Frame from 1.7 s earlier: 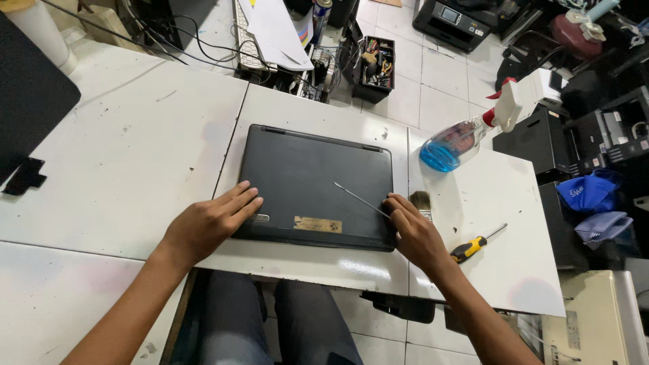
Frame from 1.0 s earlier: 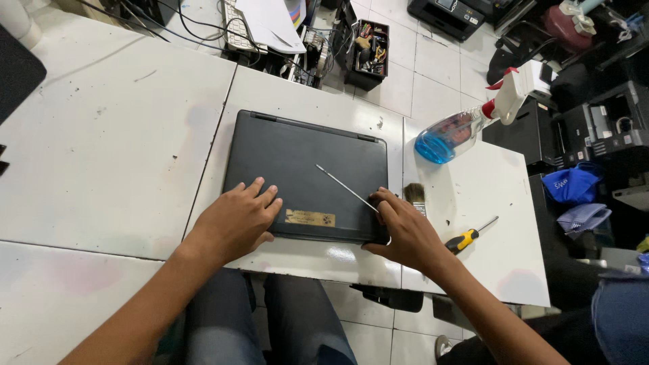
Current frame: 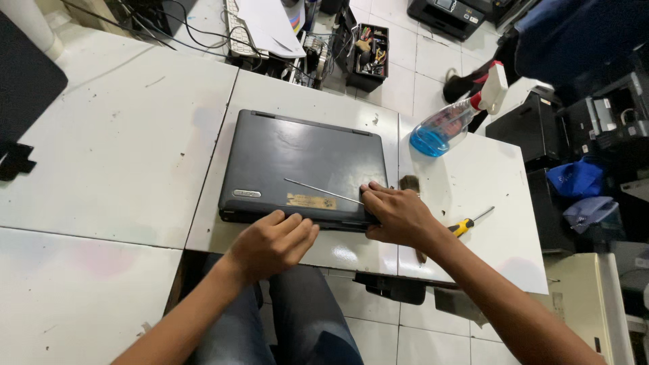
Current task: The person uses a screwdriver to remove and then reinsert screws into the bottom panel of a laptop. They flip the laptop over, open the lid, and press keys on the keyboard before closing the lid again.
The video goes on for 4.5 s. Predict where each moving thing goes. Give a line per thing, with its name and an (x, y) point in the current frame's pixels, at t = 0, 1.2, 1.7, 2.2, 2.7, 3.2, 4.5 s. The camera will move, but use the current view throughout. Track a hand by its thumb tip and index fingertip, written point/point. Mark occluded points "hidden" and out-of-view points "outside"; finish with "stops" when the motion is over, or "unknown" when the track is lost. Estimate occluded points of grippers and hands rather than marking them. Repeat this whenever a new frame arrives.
long thin screwdriver with yellow handle: (347, 199) (364, 178) (392, 123) (392, 130) (378, 148) (421, 185) (403, 188)
left hand: (308, 233)/(313, 226) (313, 249)/(323, 226) (313, 239)/(319, 225) (326, 232)/(328, 214) (329, 231)/(332, 213) (334, 232)/(336, 214) (288, 222)/(275, 223)
right hand: (369, 224)/(366, 206) (378, 220)/(386, 198) (401, 181)/(414, 160) (398, 181)/(410, 160) (389, 186)/(407, 175) (392, 199)/(408, 205) (381, 215)/(399, 226)

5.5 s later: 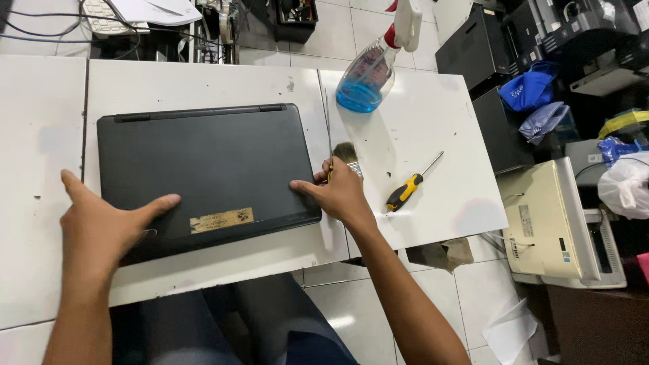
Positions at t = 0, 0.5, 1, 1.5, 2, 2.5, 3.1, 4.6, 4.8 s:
black laptop: (206, 177) (174, 162) (176, 133) (251, 175) (244, 180) (244, 195) (238, 189) stops
long thin screwdriver with yellow handle: (329, 142) (322, 140) (317, 119) (364, 144) (330, 127) (336, 127) (314, 127) (331, 156) (331, 156)
spray bottle with blue liquid: (373, 66) (373, 66) (373, 66) (373, 66) (315, 37) hidden hidden hidden hidden
left hand: (177, 199)/(84, 181) (118, 190)/(86, 159) (200, 169)/(191, 146) (206, 176)/(155, 153) (177, 190)/(125, 181) (175, 208)/(118, 195) (257, 212)/(243, 175) (404, 164)/(398, 140) (437, 162)/(428, 142)
right hand: (293, 185)/(326, 178) (287, 180)/(319, 178) (251, 128)/(289, 132) (323, 160)/(344, 160) (296, 159)/(318, 157) (299, 170)/(330, 169) (302, 161)/(319, 162) (454, 133)/(458, 130) (454, 137)/(454, 136)

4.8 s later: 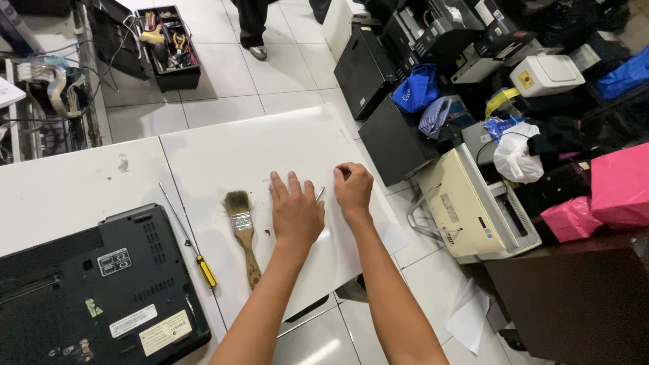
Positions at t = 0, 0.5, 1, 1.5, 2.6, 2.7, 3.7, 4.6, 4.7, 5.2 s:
long thin screwdriver with yellow handle: (191, 238) (191, 238) (191, 238) (206, 238) (138, 340) (132, 343) (128, 330) (149, 280) (154, 276) (209, 249)
tiny screw: (339, 168) (273, 193) (40, 287) (3, 294) outside outside outside outside outside (113, 301)
left hand: (319, 203)/(306, 185) (274, 200)/(275, 190) (41, 285)/(45, 281) outside outside outside outside outside outside (78, 354)/(69, 315)
right hand: (336, 169)/(337, 168) (274, 193)/(272, 190) (158, 258)/(157, 238) (209, 264)/(210, 246) (164, 351)/(136, 343) (156, 352)/(128, 345) (138, 340)/(135, 337) (166, 269)/(162, 272) (175, 264)/(173, 271) (206, 241)/(222, 242)

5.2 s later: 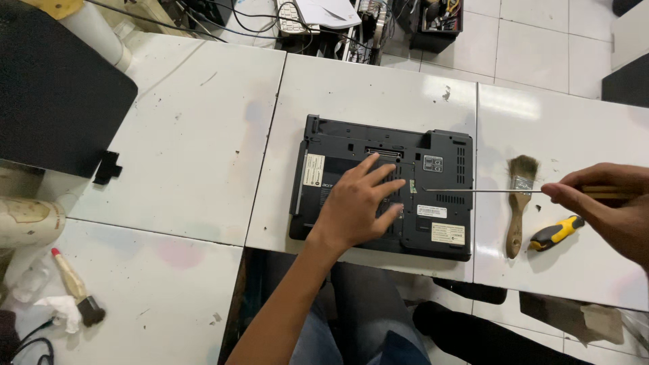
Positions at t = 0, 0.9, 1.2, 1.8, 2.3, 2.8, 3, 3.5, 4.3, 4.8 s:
long thin screwdriver with yellow handle: (527, 191) (481, 202) (480, 204) (495, 205) (506, 203) (508, 205) (507, 205) (506, 203) (499, 204) (492, 207)
tiny screw: (425, 190) (408, 209) (408, 210) hidden hidden hidden hidden hidden hidden hidden
left hand: (401, 210)/(404, 182) (402, 219)/(403, 189) (402, 219)/(403, 189) (415, 213)/(407, 204) (413, 207)/(412, 200) (414, 206)/(415, 199) (414, 208)/(414, 201) (411, 205)/(411, 204) (410, 205)/(412, 205) (409, 205)/(407, 207)
right hand: (544, 183)/(554, 190) (492, 209)/(503, 208) (489, 213)/(499, 213) (503, 214)/(515, 212) (520, 201)/(539, 215) (524, 201)/(545, 217) (521, 202)/(540, 218) (523, 206)/(538, 212) (512, 204)/(528, 212) (503, 212)/(516, 211)

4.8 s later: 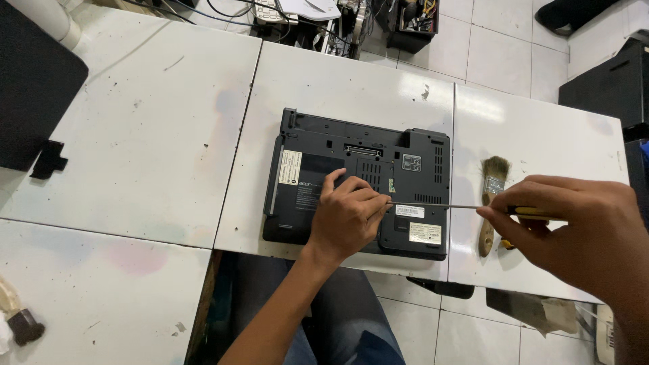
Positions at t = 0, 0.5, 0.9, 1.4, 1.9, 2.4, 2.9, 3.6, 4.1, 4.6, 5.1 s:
long thin screwdriver with yellow handle: (471, 207) (473, 209) (493, 215) (504, 212) (505, 209) (517, 217) (509, 221) (509, 217) (514, 206) (492, 212) (467, 218)
left hand: (387, 204)/(386, 206) (395, 207)/(394, 210) (401, 213)/(402, 210) (412, 215)/(411, 206) (409, 212)/(412, 192) (402, 214)/(403, 186) (391, 197)/(422, 188) (410, 202)/(431, 180) (396, 207)/(405, 184) (384, 204)/(394, 195) (383, 203)/(393, 194)
right hand: (481, 212)/(493, 212) (483, 216)/(489, 207) (519, 224)/(510, 212) (527, 213)/(524, 211) (535, 204)/(524, 207) (550, 216)/(538, 214) (532, 229)/(530, 225) (526, 233)/(524, 217) (534, 219)/(534, 209) (515, 224)/(514, 214) (484, 231)/(485, 218)

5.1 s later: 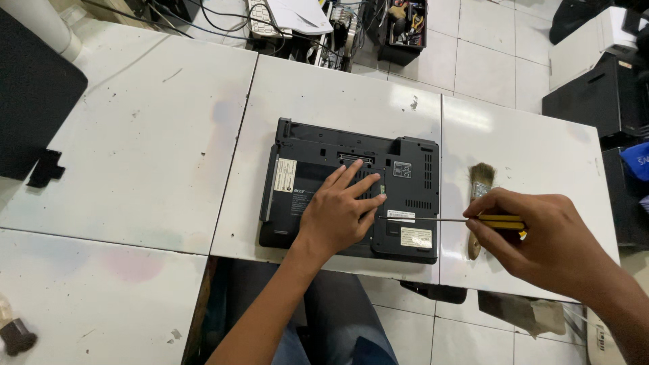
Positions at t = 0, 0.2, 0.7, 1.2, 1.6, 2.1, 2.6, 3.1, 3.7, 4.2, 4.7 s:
long thin screwdriver with yellow handle: (454, 220) (454, 219) (446, 218) (423, 196) (418, 199) (430, 196) (416, 195) (426, 200) (431, 206) (451, 200) (507, 159)
left hand: (375, 208)/(385, 199) (376, 209)/(385, 200) (375, 209)/(384, 201) (415, 216)/(408, 206) (415, 219)/(424, 194) (427, 206)/(426, 195) (415, 206)/(402, 215) (430, 209)/(430, 205) (395, 236)/(390, 207) (399, 262)/(398, 200) (375, 268)/(384, 218)
right hand: (470, 233)/(471, 220) (469, 233)/(470, 219) (459, 231)/(460, 220) (423, 171)/(436, 182) (423, 202)/(444, 202) (438, 169)/(445, 180) (412, 212)/(413, 181) (430, 208)/(432, 176) (441, 216)/(439, 201) (456, 201)/(458, 194) (515, 171)/(517, 162)

